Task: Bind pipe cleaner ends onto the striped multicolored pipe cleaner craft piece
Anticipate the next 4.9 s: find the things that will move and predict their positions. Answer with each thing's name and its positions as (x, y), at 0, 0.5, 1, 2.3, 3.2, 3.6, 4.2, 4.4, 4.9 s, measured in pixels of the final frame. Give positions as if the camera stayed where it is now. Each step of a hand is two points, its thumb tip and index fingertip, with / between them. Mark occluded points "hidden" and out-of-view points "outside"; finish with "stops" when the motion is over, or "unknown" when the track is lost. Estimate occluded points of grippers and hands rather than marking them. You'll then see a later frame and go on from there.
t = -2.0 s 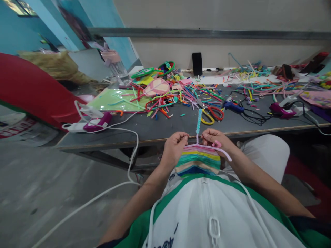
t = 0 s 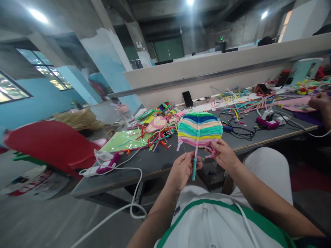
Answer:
striped multicolored pipe cleaner fan: (199, 130) (200, 134) (203, 134) (200, 139) (196, 145) (196, 145) (203, 138) (203, 138) (201, 142)
left hand: (192, 154)/(196, 154) (195, 159)/(201, 163) (200, 163)/(201, 161) (201, 168)/(201, 163) (205, 168)/(202, 173) (205, 169)/(202, 173) (196, 169)/(196, 165) (200, 169)/(198, 165) (197, 165)/(200, 167)
right hand: (211, 143)/(211, 140) (212, 151)/(210, 146) (211, 150)/(209, 142) (213, 143)/(208, 142) (208, 148)/(204, 147) (208, 147)/(203, 147) (216, 141)/(211, 139) (214, 141)/(210, 140) (212, 143)/(209, 143)

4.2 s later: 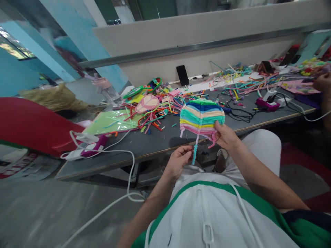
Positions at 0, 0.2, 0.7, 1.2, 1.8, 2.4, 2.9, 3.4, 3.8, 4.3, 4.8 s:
striped multicolored pipe cleaner fan: (201, 119) (201, 119) (198, 124) (196, 125) (194, 127) (194, 128) (156, 120) (162, 121) (164, 120) stops
left hand: (192, 152)/(191, 148) (196, 152)/(194, 148) (193, 148)/(196, 149) (184, 144)/(195, 148) (187, 147)/(196, 152) (170, 138)/(180, 135) (144, 129)/(142, 127) (150, 129)/(149, 128) (152, 129)/(152, 128) (154, 130)/(151, 127) unknown
right hand: (216, 122)/(210, 120) (214, 123)/(209, 121) (211, 125)/(207, 125) (209, 127)/(206, 127) (208, 128)/(204, 128) (207, 129)/(203, 128) (200, 132)/(196, 132) (187, 132)/(186, 131) (185, 133)/(186, 132) (187, 133)/(188, 134) (190, 132)/(190, 132)

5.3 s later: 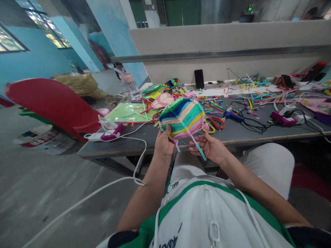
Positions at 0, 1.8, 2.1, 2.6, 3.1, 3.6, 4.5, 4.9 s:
striped multicolored pipe cleaner fan: (182, 118) (182, 118) (179, 118) (182, 120) (183, 121) (185, 122) (210, 127) (232, 118)
left hand: (171, 124)/(168, 121) (170, 124)/(168, 124) (167, 124)/(165, 122) (168, 124)/(168, 123) (170, 126)/(171, 125) (172, 126)/(171, 125) (181, 120)/(190, 121) (204, 146)/(206, 142)
right hand: (206, 132)/(197, 138) (201, 148)/(197, 144) (203, 145)/(200, 144) (201, 148)/(199, 146) (201, 148)/(199, 145) (209, 141)/(205, 143) (222, 132)/(217, 129) (239, 128)/(236, 126)

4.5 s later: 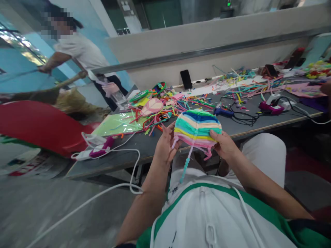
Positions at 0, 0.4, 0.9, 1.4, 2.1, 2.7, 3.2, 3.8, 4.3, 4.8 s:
striped multicolored pipe cleaner fan: (197, 129) (218, 116) (213, 117) (211, 119) (210, 121) (208, 123) (210, 120) (195, 115) (207, 124) (205, 120)
left hand: (166, 127)/(177, 125) (193, 149)/(195, 144) (198, 142)/(200, 138) (197, 143)/(199, 140) (197, 146)/(200, 141) (197, 145)/(201, 144) (195, 145)/(198, 139) (188, 144)/(192, 142) (192, 150)/(192, 138) (187, 143)/(186, 140)
right hand: (210, 132)/(205, 129) (225, 125)/(223, 123) (220, 128)/(218, 124) (217, 129)/(216, 126) (216, 130)/(215, 127) (215, 130)/(213, 128) (218, 129)/(216, 126) (212, 125)/(215, 116) (216, 128)/(212, 122) (216, 124)/(211, 117)

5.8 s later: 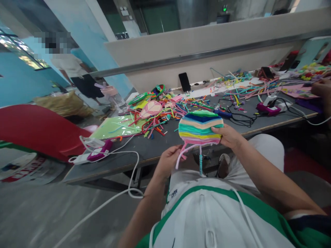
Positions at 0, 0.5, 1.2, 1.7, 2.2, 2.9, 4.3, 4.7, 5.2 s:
striped multicolored pipe cleaner fan: (201, 127) (177, 120) (173, 100) (174, 101) (175, 101) (176, 101) (189, 94) stops
left hand: (181, 149)/(184, 147) (170, 121)/(171, 116) (166, 101)/(171, 101) unknown
right hand: (212, 130)/(207, 125) (197, 113)/(193, 111) (185, 107)/(184, 106) (187, 107)/(183, 109) (187, 105)/(181, 108) (188, 104)/(178, 110) (196, 93)/(197, 96) stops

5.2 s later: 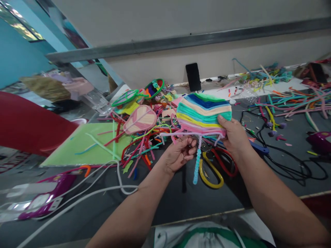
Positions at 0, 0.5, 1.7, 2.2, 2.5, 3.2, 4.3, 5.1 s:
striped multicolored pipe cleaner fan: (203, 116) (205, 116) (191, 122) (198, 117) (210, 111) (209, 112) (208, 112) (204, 114)
left hand: (191, 140)/(190, 143) (191, 138)/(191, 141) (203, 147)/(205, 150) (198, 143)/(202, 144) (192, 138)/(195, 139) (197, 143)/(195, 141) (193, 138)/(193, 136) (189, 136)/(186, 135)
right hand: (216, 116)/(216, 113) (218, 115)/(217, 113) (207, 124)/(202, 120) (213, 119)/(210, 116) (223, 113)/(221, 110) (221, 114)/(220, 112) (222, 114)/(220, 110) (218, 117)/(216, 113)

